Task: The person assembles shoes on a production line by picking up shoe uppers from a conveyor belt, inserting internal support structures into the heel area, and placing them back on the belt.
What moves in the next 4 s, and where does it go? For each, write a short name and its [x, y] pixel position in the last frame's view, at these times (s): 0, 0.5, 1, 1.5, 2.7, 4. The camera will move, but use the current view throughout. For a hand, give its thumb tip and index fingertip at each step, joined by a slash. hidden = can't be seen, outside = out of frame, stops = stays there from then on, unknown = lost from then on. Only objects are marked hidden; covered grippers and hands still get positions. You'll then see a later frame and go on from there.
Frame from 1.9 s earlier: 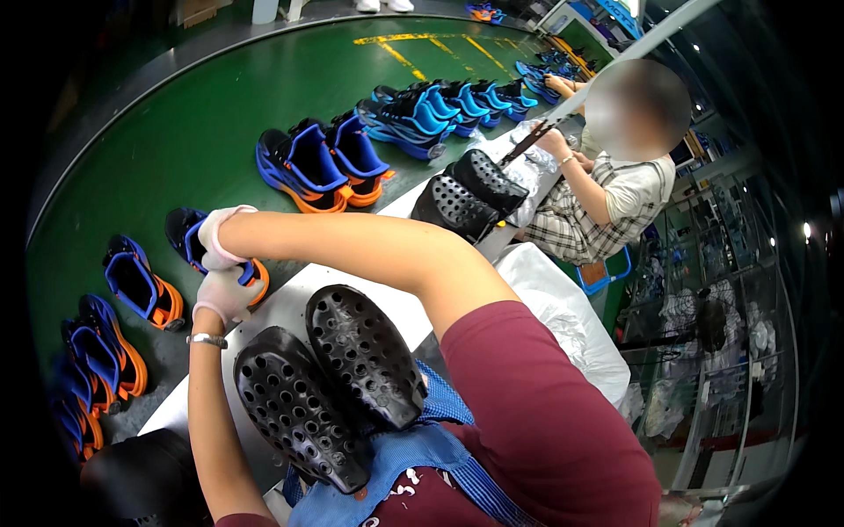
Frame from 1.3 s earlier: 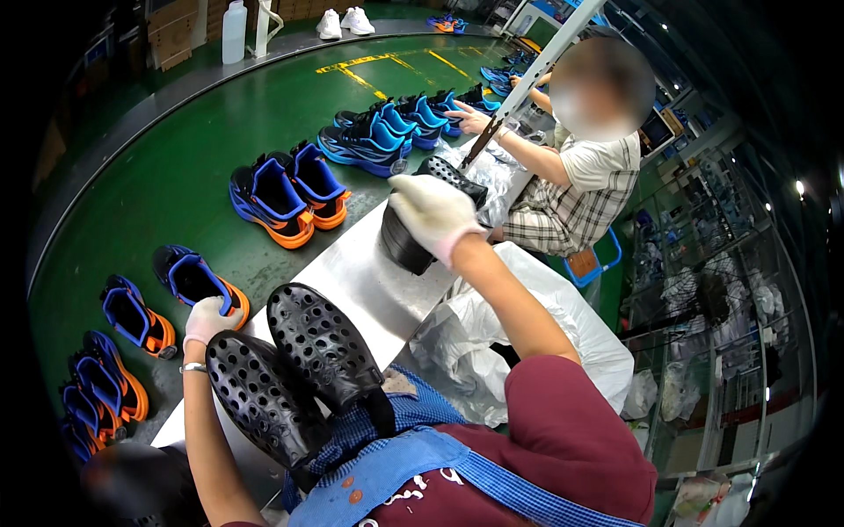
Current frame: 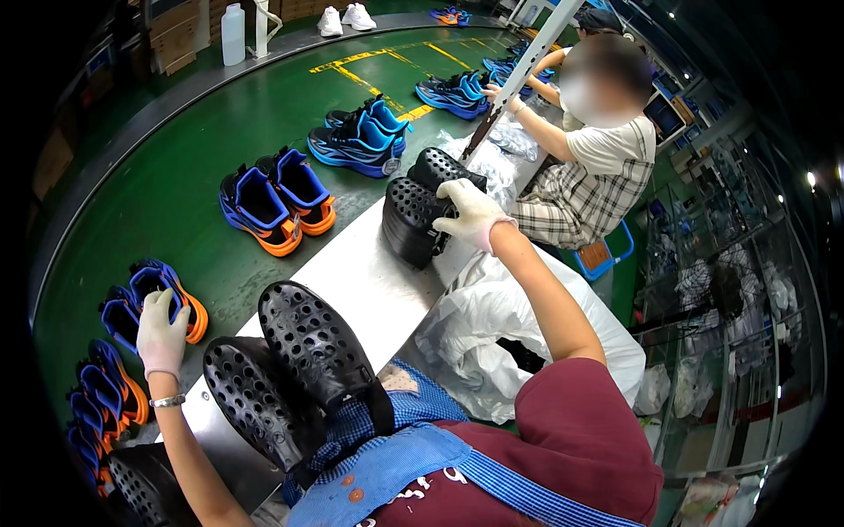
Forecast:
black, blue and orange sneaker: [169, 298] [152, 302] stops
black, blue and orange sneaker with tag: [259, 211] [259, 211] [259, 211] [259, 211] [237, 240] [225, 245]
black perforated shoe insert: [417, 206] [393, 195] [220, 258] [283, 234] [238, 233] hidden
left hand: [182, 310]/[169, 292] [198, 267]/[196, 246] [172, 223]/[193, 213] [235, 229]/[243, 225] [277, 270]/[270, 266] [274, 273]/[265, 278]
right hand: [440, 226]/[442, 198] [420, 207]/[424, 178] [250, 262]/[255, 229] [298, 241]/[313, 225] [248, 241]/[260, 229] [233, 250]/[231, 247]

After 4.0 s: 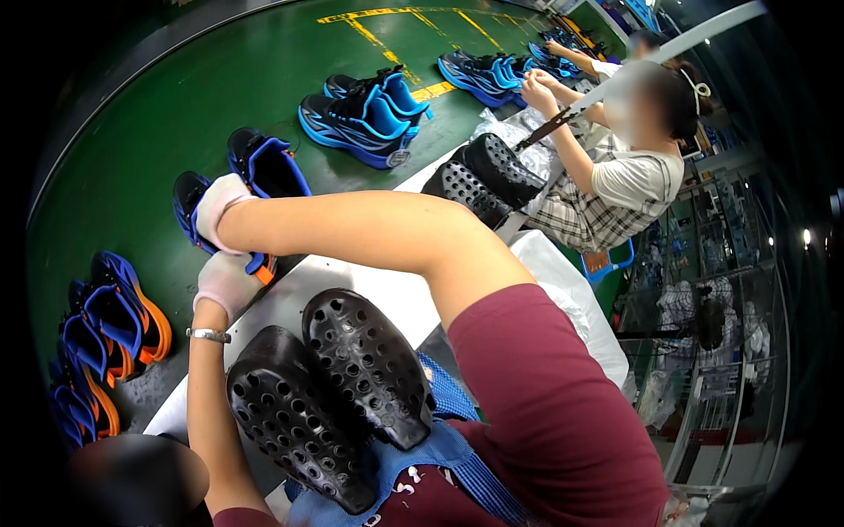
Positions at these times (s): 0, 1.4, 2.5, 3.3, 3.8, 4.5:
black, blue and orange sneaker with tag: [211, 221] [208, 245] [201, 253] [183, 245] [185, 247] [142, 258]
left hand: [269, 262]/[257, 266] [262, 270]/[244, 250] [186, 234]/[168, 241] [163, 238]/[150, 226] [200, 275]/[182, 267] [238, 240]/[227, 210]
right hand: [221, 230]/[218, 225] [375, 236]/[376, 230] [385, 298]/[386, 303] [385, 290]/[388, 293] [385, 290]/[389, 293] [410, 287]/[405, 285]

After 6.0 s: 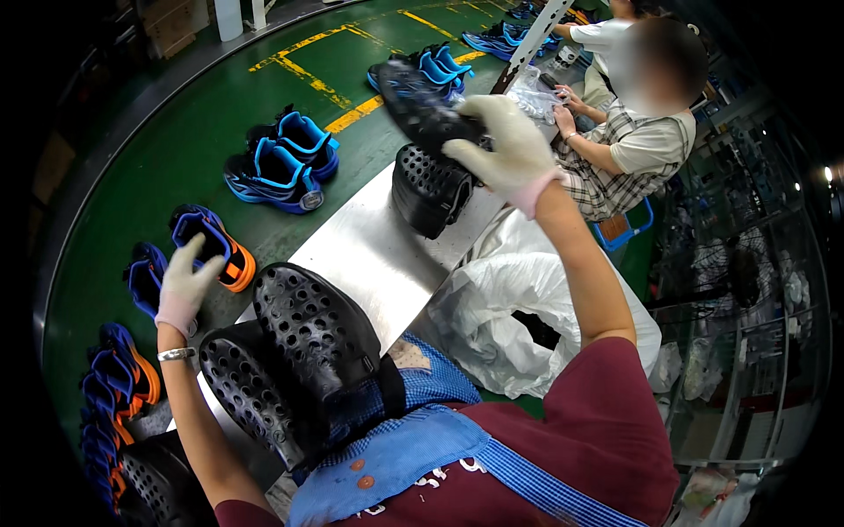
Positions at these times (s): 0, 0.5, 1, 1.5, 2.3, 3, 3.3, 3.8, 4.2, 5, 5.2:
black, blue and orange sneaker: [214, 245] [214, 245] [216, 273] [201, 247] [197, 255] [190, 269] [182, 269] [162, 278] [153, 296] [149, 320] [149, 320]
black perforated shoe insert: [425, 109] [173, 258] [206, 227] [248, 220] [207, 249] hidden hidden hidden hidden hidden hidden
left hand: [219, 259]/[203, 234] [153, 264]/[179, 228] [222, 274]/[217, 259] [247, 256]/[237, 242] [258, 262]/[253, 263] [248, 274]/[248, 274] [245, 276]/[243, 274] [209, 295]/[205, 296] [184, 308]/[175, 298] [226, 330]/[206, 323] [233, 331]/[216, 323]
right hand: [453, 150]/[463, 114] [217, 268]/[222, 223] [240, 238]/[270, 211] [269, 229]/[298, 206] [212, 254]/[227, 234] [202, 250]/[210, 243] [194, 260]/[203, 245] [347, 133]/[342, 125] [427, 161]/[428, 138] [362, 190]/[358, 164] [359, 193]/[355, 168]

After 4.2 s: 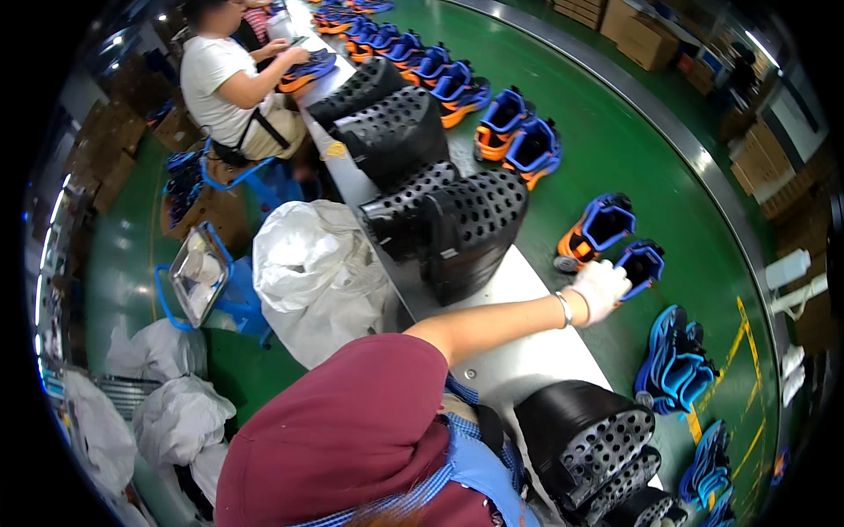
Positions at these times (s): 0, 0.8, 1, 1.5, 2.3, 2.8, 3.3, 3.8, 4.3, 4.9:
black and cyan sneaker with tag: [662, 360] [662, 360] [662, 360] [662, 360] [662, 360] [662, 360] [662, 360] [649, 334] [644, 344] [636, 340]
black perforated shoe insert: hidden hidden hidden hidden [693, 526] [710, 399] [680, 374] [680, 394] [661, 367] hidden
left hand: [611, 299]/[619, 290] [590, 347]/[598, 325] [587, 353]/[595, 335] [578, 359]/[583, 347] [649, 357]/[652, 340] [731, 399]/[729, 400] [697, 357]/[695, 355] [643, 392]/[650, 376] [632, 396]/[640, 388] [624, 401]/[622, 388]
right hand: [655, 513]/[668, 510] [651, 468]/[668, 462] [649, 466]/[666, 460] [642, 476]/[659, 470] outside [691, 454]/[720, 425] [667, 408]/[675, 416] [681, 416]/[679, 429] [665, 372]/[670, 383] [648, 363]/[650, 367]

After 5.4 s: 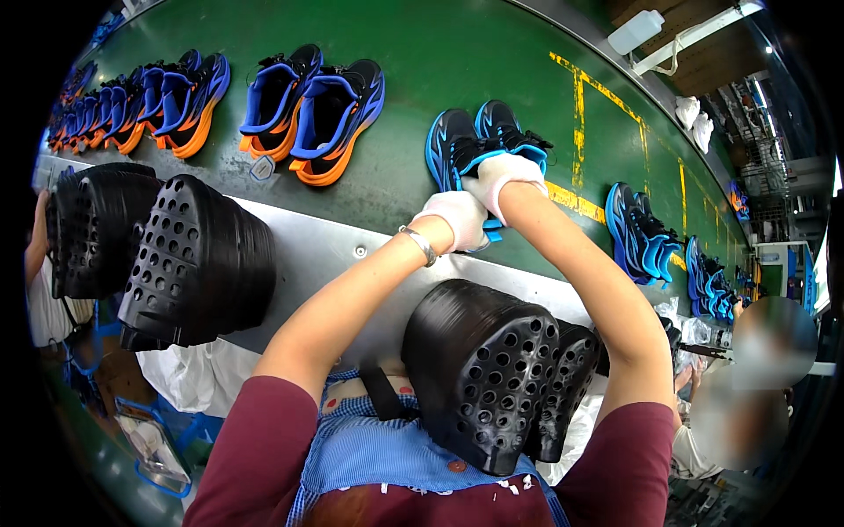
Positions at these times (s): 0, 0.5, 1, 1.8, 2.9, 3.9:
black and cyan sneaker with tag: [458, 161] [406, 143] [388, 150] [410, 162] [394, 140] [315, 116]
black and cyan sneaker: [510, 136] [510, 136] [510, 136] [510, 136] [510, 136] [409, 129]
left hand: [489, 239]/[477, 222] [442, 215]/[432, 207] [435, 195]/[432, 176] [424, 156]/[402, 114] [396, 147]/[371, 111] [401, 180]/[403, 143]
right hand: [466, 174]/[474, 175] [438, 154]/[447, 154] [570, 226]/[569, 218] [519, 269]/[521, 259] [550, 333]/[549, 327] [646, 368]/[665, 359]

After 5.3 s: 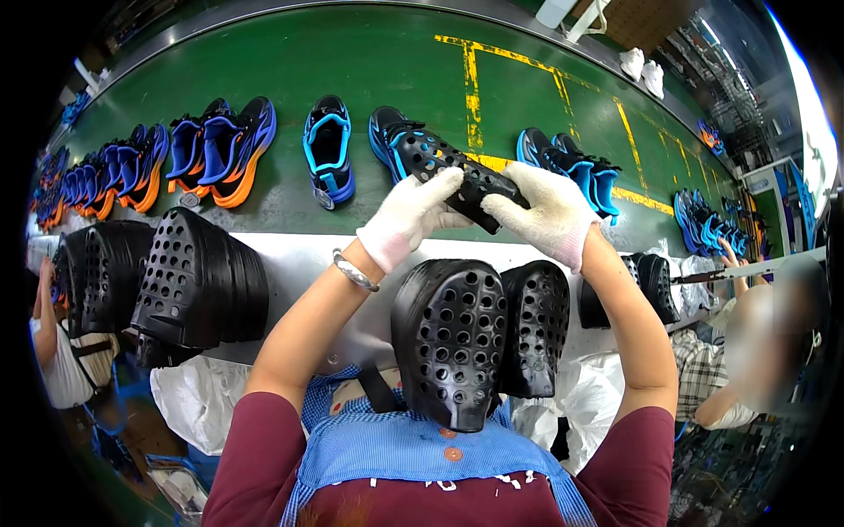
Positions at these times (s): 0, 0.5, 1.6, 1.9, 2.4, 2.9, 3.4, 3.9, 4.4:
black and cyan sneaker: [398, 145] [419, 152] [419, 157] [418, 153] [420, 155] [408, 160] [407, 156] [403, 148] [396, 153]
black and cyan sneaker with tag: [547, 161] [547, 161] [547, 161] [547, 161] [547, 161] [529, 170] [509, 163] [509, 163] [500, 157]
black and cyan sneaker: [589, 174] [589, 174] [589, 174] [589, 174] [576, 178] [566, 182] [552, 181] stops
left hand: [456, 171]/[474, 174] [452, 209]/[454, 193] [460, 213]/[448, 213] [459, 204]/[446, 207] [444, 201]/[429, 203] [426, 210]/[407, 206] [426, 208]/[412, 193] [413, 190]/[429, 154] [495, 203]/[498, 186]
right hand: [487, 202]/[503, 197] [493, 175]/[512, 184] [423, 166]/[429, 164] [420, 159]/[427, 154] [558, 154]/[567, 161] [552, 183]/[558, 184] [597, 200]/[598, 189] [657, 317]/[669, 300] [647, 321]/[660, 306]

